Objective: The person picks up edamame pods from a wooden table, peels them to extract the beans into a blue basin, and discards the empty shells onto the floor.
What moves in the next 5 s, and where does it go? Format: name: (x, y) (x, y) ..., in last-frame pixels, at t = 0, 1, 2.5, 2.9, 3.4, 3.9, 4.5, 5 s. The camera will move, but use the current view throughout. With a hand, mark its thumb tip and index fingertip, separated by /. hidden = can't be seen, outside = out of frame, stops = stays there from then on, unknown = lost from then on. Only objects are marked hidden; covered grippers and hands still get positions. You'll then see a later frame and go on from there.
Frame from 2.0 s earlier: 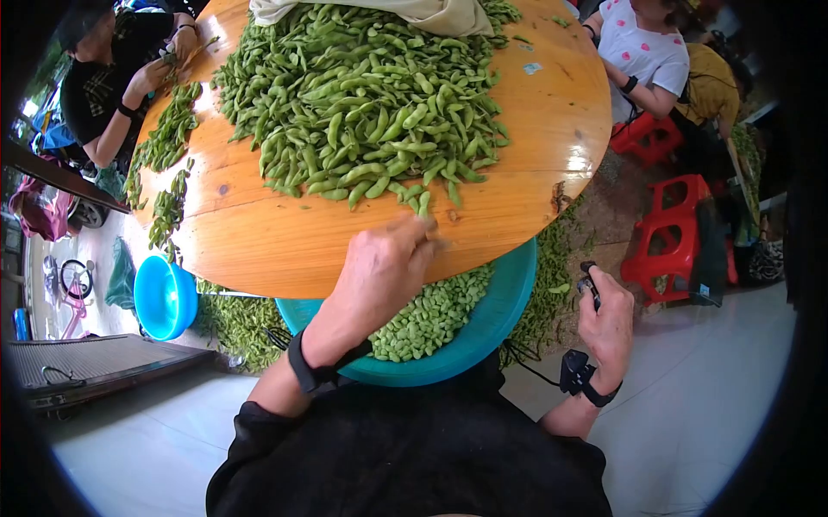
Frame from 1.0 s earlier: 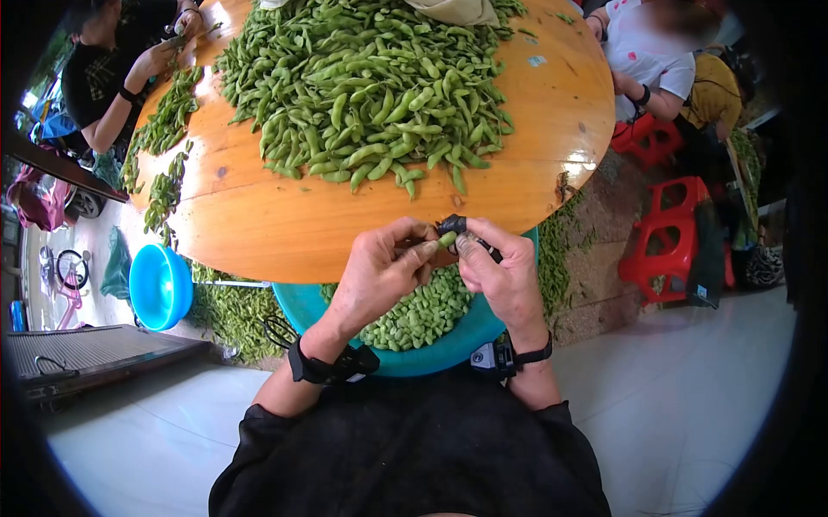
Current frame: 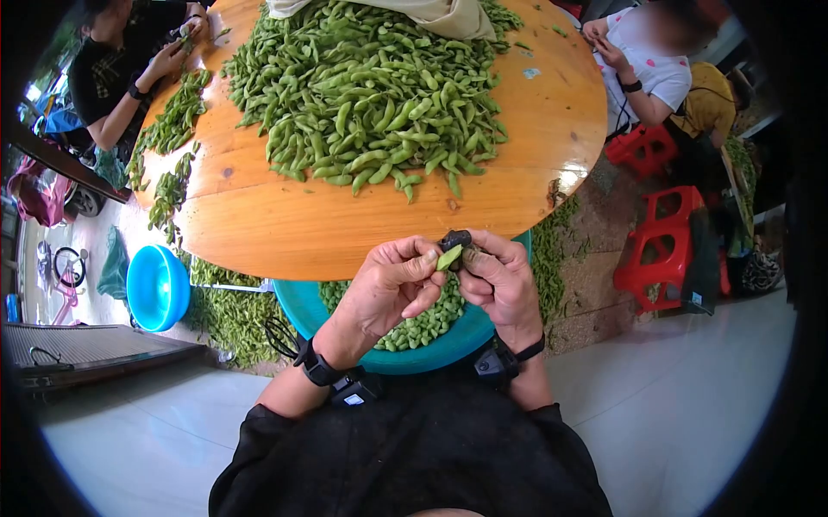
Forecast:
green edamame pod: (449, 257) (441, 241) hidden hidden hidden hidden hidden hidden
green edamame pod: (405, 186) (405, 186) (431, 214) (433, 231) (435, 260) (447, 289) hidden hidden
green edamame pod: hidden hidden (400, 184) (400, 184) (400, 184) (400, 184) (402, 186) (382, 176)
left hand: (431, 257)/(435, 261) (421, 237)/(430, 239) (433, 210)/(428, 216) (428, 229)/(422, 237) (422, 257)/(415, 274) (402, 309)/(395, 306) (381, 201)/(401, 177) (393, 185)/(397, 166)
right hand: (469, 254)/(453, 242) (461, 241)/(442, 228) (474, 241)/(463, 220) (445, 242)/(433, 226) (449, 260)/(440, 239) (455, 294)/(452, 277) (584, 250)/(591, 240) (506, 245)/(508, 231)

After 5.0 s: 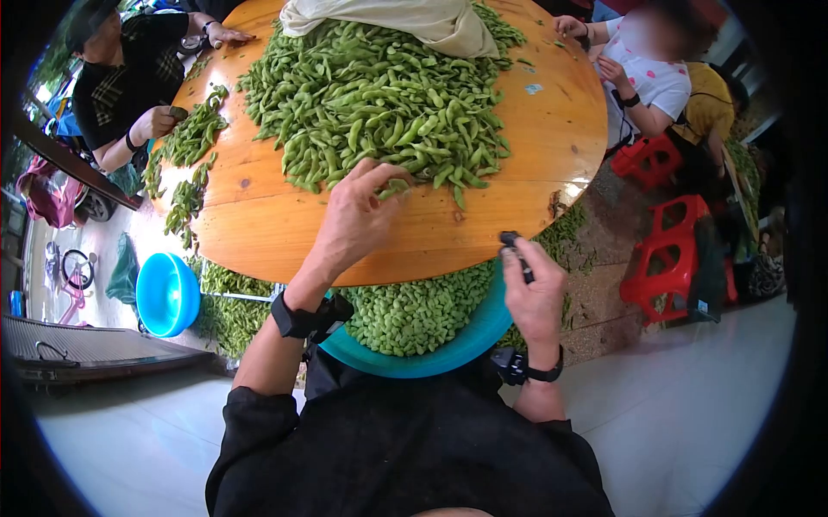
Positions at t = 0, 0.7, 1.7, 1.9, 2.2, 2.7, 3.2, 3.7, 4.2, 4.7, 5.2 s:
green edamame pod: (392, 189) (412, 194) (449, 250) (440, 254) (438, 255) (424, 249) (427, 254) hidden hidden hidden hidden
left hand: (402, 197)/(406, 180) (395, 199)/(396, 190) (441, 262)/(437, 247) (443, 264)/(437, 254) (436, 257)/(438, 255) (427, 259)/(442, 256) (420, 266)/(439, 256) (394, 240)/(400, 225) (438, 195)/(461, 178) (468, 186)/(475, 177) (430, 188)/(426, 187)
right hand: (508, 253)/(510, 240) (455, 245)/(452, 230) (456, 262)/(439, 255) (450, 273)/(443, 258) (452, 268)/(449, 252) (432, 273)/(434, 251) (444, 269)/(442, 250) (597, 291)/(600, 276) (482, 280)/(479, 267) (416, 279)/(406, 272) (520, 206)/(509, 195)

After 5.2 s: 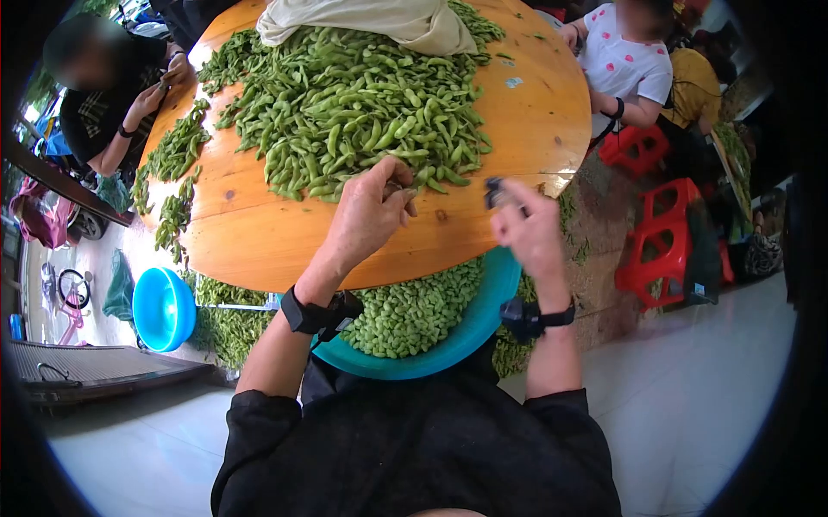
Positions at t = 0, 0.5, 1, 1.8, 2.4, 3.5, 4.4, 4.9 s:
green edamame pod: (406, 193) (439, 215) (447, 233) (573, 238) hidden hidden hidden hidden
green edamame pod: hidden hidden hidden hidden (438, 217) (432, 263) stops
left hand: (410, 189)/(406, 189) (436, 221)/(435, 217) (438, 234)/(438, 238) (418, 191)/(414, 174) (426, 224)/(424, 222) (440, 286)/(427, 264) (415, 262)/(428, 246) (416, 273)/(434, 236)
right hand: (502, 201)/(491, 191) (462, 223)/(448, 211) (460, 234)/(450, 220) (581, 246)/(586, 232) (456, 234)/(441, 223) (446, 268)/(444, 251) (433, 271)/(432, 254) (437, 268)/(436, 255)

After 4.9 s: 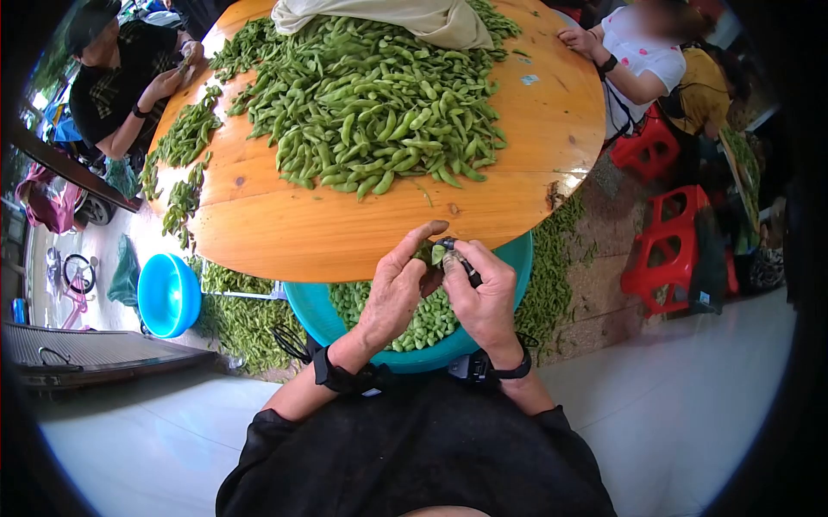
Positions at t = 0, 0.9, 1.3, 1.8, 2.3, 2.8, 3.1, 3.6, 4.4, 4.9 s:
green edamame pod: hidden hidden (446, 228) (444, 260) (442, 257) (439, 256) (447, 256) hidden hidden hidden
short green edamame pod: hidden hidden (434, 190) (434, 190) (434, 190) (434, 190) (434, 190) (438, 215) (445, 255) (454, 264)
left hand: (427, 265)/(446, 229) (437, 191)/(452, 176) (435, 242)/(433, 233) (434, 266)/(432, 255) (441, 263)/(444, 247) (436, 257)/(455, 254) (443, 262)/(465, 246) (425, 188)/(437, 176) (438, 258)/(429, 235) (446, 269)/(443, 248)
right hand: (448, 262)/(447, 248) (553, 264)/(554, 247) (459, 241)/(444, 229) (461, 265)/(446, 261) (465, 270)/(461, 255) (453, 271)/(453, 249) (465, 265)/(466, 245) (579, 273)/(580, 256) (460, 262)/(447, 247) (461, 271)/(447, 259)

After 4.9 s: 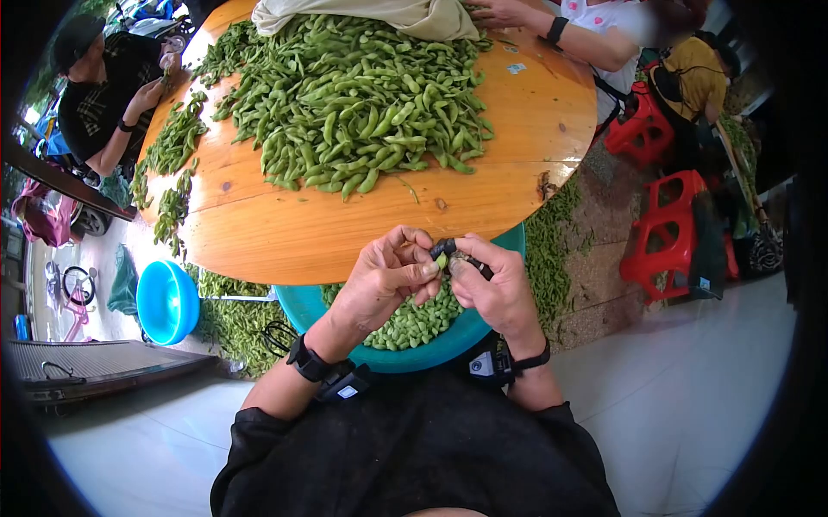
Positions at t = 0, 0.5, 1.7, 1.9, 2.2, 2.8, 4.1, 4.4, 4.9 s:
short green edamame pod: (441, 261) (436, 266) (435, 273) (452, 282) (556, 269) hidden hidden hidden hidden
left hand: (433, 267)/(430, 245) (431, 265)/(420, 245) (430, 282)/(438, 264) (430, 301)/(444, 280) (433, 292)/(443, 283) (441, 175)/(444, 163) (419, 247)/(430, 252) (424, 250)/(438, 253) (413, 254)/(431, 244)
right hand: (448, 268)/(434, 256) (452, 274)/(437, 262) (447, 278)/(447, 263) (465, 285)/(465, 272) (569, 275)/(567, 260) (533, 256)/(532, 238) (448, 263)/(445, 247) (441, 265)/(439, 242) (444, 256)/(442, 240)

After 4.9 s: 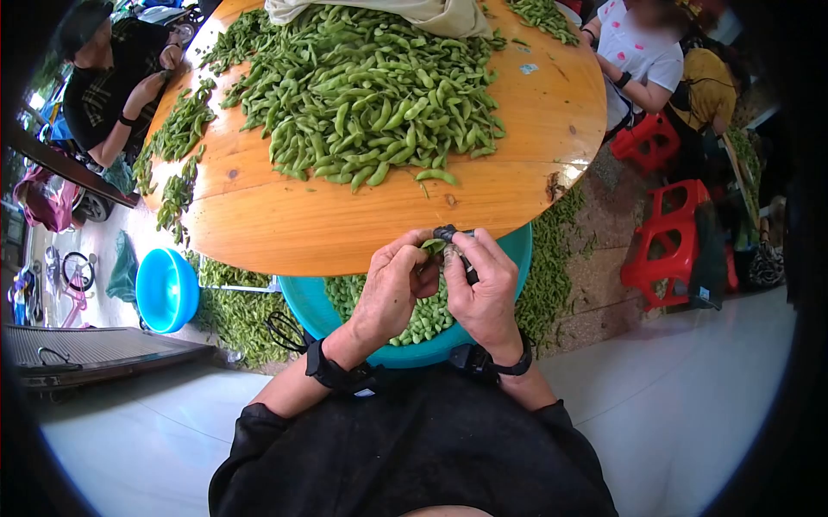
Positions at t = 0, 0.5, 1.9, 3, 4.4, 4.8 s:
green edamame pod: (433, 244) (463, 256) hidden hidden hidden hidden
green edamame pod: (436, 174) (436, 174) (440, 238) (420, 233) (433, 254) hidden
left hand: (423, 249)/(440, 239) (439, 273)/(461, 268) (425, 244)/(416, 246) (419, 238)/(439, 226) (415, 265)/(430, 256) (385, 187)/(380, 175)
right hand: (454, 252)/(452, 236) (480, 260)/(481, 247) (448, 247)/(432, 236) (436, 254)/(436, 232) (454, 261)/(452, 247) (590, 272)/(591, 256)

